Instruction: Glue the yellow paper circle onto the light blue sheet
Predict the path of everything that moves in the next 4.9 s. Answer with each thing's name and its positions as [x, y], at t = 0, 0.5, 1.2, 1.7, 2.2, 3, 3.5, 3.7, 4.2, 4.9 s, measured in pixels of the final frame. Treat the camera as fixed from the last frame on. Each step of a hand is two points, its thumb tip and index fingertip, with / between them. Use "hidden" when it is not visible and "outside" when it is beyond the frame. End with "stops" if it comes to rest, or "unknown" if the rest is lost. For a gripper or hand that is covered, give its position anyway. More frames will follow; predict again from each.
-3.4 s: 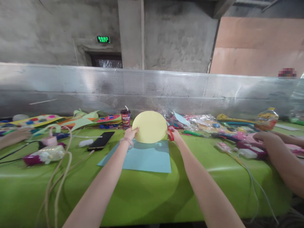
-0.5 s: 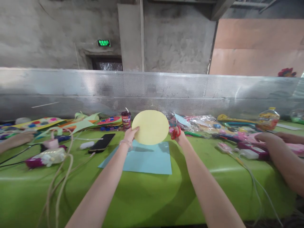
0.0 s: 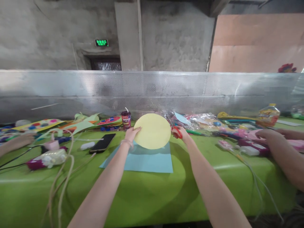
yellow paper circle: [152, 131] [153, 132] [153, 132] [153, 132] [153, 133] [153, 133] [158, 151] [159, 152] [160, 131] [152, 131]
red-handled scissors: [176, 131] [176, 132] [176, 133] [176, 133] [176, 133] [177, 132] [174, 131] [172, 132] [179, 125] [176, 130]
left hand: [139, 127]/[140, 127] [140, 127]/[140, 128] [140, 128]/[141, 129] [140, 128]/[141, 128] [140, 128]/[141, 128] [141, 128]/[141, 129] [151, 138]/[151, 136] [152, 139]/[152, 137] [146, 130]/[146, 130] [138, 125]/[138, 127]
right hand: [171, 128]/[170, 129] [171, 130]/[170, 131] [170, 131]/[170, 133] [170, 131]/[170, 133] [171, 132]/[170, 133] [172, 129]/[172, 130] [170, 127]/[169, 130] [167, 130]/[167, 132] [174, 122]/[173, 123] [171, 127]/[170, 127]

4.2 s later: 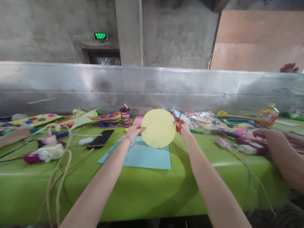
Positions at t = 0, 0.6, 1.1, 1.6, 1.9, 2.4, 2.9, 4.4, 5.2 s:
yellow paper circle: [159, 128] [151, 128] [150, 127] [150, 128] [150, 128] [150, 128] [150, 127] [151, 130] [149, 134]
red-handled scissors: [179, 123] [175, 128] [173, 130] [172, 130] [172, 130] [172, 130] [172, 130] [174, 130] [174, 132]
left hand: [145, 127]/[145, 127] [137, 122]/[137, 124] stops
right hand: [174, 120]/[173, 121] [170, 124]/[169, 125] [167, 127]/[167, 128] [167, 127]/[166, 128] [167, 127]/[166, 128] [167, 128]/[166, 129] [167, 128]/[167, 129] [168, 127]/[167, 128] [168, 130]/[167, 132]

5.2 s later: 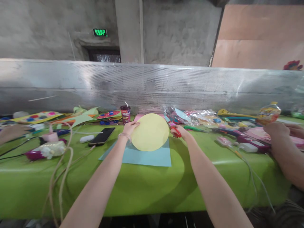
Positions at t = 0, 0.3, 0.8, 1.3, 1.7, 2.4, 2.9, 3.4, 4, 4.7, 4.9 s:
yellow paper circle: [150, 132] [150, 132] [150, 132] [149, 133] [149, 134] [150, 134] [150, 134] [150, 135] [154, 141] [148, 119] [149, 119]
left hand: [137, 120]/[138, 121] [138, 121]/[139, 123] [139, 122]/[139, 123] [138, 122]/[139, 124] [139, 123]/[139, 124] [140, 123]/[140, 125] [140, 123]/[140, 125] [140, 124]/[140, 125] [148, 128]/[147, 129] [136, 119]/[135, 120] [135, 119]/[135, 120]
right hand: [169, 128]/[168, 130] [168, 129]/[168, 130] [168, 130]/[168, 131] [169, 130]/[169, 131] [169, 130]/[169, 131] [168, 131]/[169, 132] [169, 131]/[169, 132] [169, 129]/[169, 130] [168, 122]/[167, 125] [171, 121]/[170, 123] [169, 123]/[169, 124]

